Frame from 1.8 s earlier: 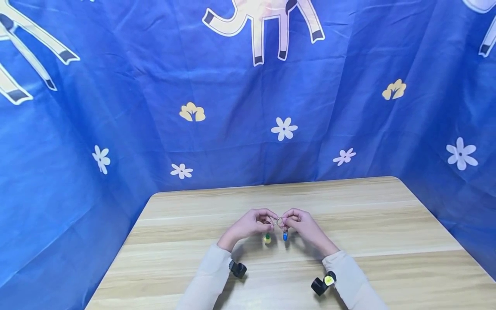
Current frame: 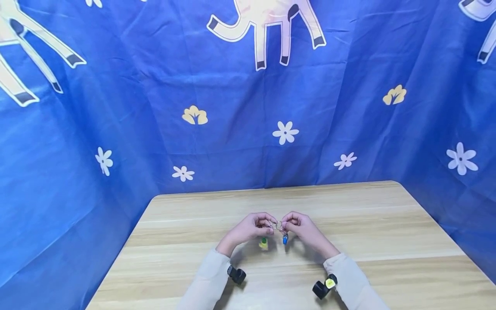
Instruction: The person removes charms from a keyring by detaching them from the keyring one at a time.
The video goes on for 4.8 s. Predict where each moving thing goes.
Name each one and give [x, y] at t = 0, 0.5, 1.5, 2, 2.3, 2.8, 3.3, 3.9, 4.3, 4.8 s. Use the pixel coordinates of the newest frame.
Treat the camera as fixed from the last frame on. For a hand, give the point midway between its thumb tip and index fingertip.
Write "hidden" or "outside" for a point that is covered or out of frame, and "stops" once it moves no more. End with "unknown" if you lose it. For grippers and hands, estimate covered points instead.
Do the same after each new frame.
blue figure charm: [285, 239] [284, 240] [283, 243] [284, 244] [283, 244] [282, 242] [282, 245] [285, 246] [284, 247] [292, 231]
right hand: [269, 225] [268, 227] [267, 230] [267, 231] [266, 233] [266, 231] [266, 231] [269, 233] [269, 231] [283, 221]

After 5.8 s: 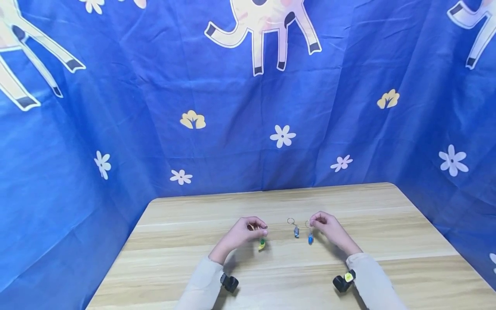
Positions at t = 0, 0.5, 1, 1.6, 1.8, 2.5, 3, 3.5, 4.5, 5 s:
blue figure charm: [311, 238] [303, 231] stops
green and yellow charm: [262, 245] [260, 244] [262, 243] [263, 243] [264, 242] [269, 240] [269, 242] [274, 242] [280, 244] [283, 246]
left hand: [253, 232] [252, 233] [251, 233] [252, 232] [253, 231] [255, 233] [256, 234] [258, 237] [257, 236] [252, 243]
right hand: [299, 223] [296, 218] [292, 215] [299, 211] [300, 207] [270, 221] [255, 234] [258, 237] [259, 235] [258, 240]

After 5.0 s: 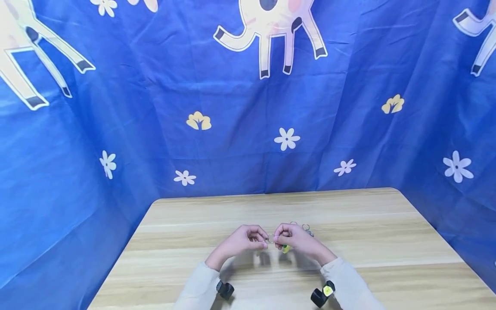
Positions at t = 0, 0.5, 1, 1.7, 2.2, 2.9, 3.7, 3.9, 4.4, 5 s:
green and yellow charm: [286, 248] [288, 250] [287, 250] [287, 250] [288, 252] [285, 251] [284, 252] [286, 253] [276, 254] [279, 258]

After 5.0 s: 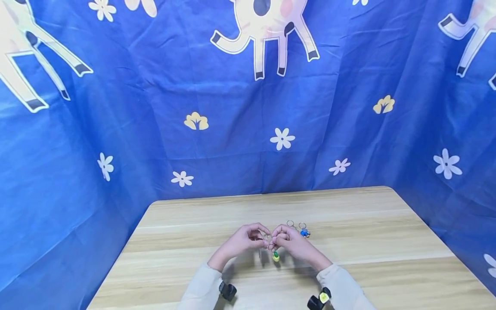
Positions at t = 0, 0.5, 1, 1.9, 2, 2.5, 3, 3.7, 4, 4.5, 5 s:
green and yellow charm: [276, 256] [277, 256] [276, 255] [277, 254] [279, 253] [277, 253] [275, 250] [277, 243] [278, 242] [279, 240] [278, 237]
left hand: [256, 241] [254, 245] [254, 242] [255, 243] [256, 243] [252, 239] [251, 238] [249, 233] stops
right hand: [260, 241] [260, 243] [260, 241] [261, 240] [261, 240] [261, 241] [262, 236] [263, 228] [261, 225] [261, 223] [261, 221]

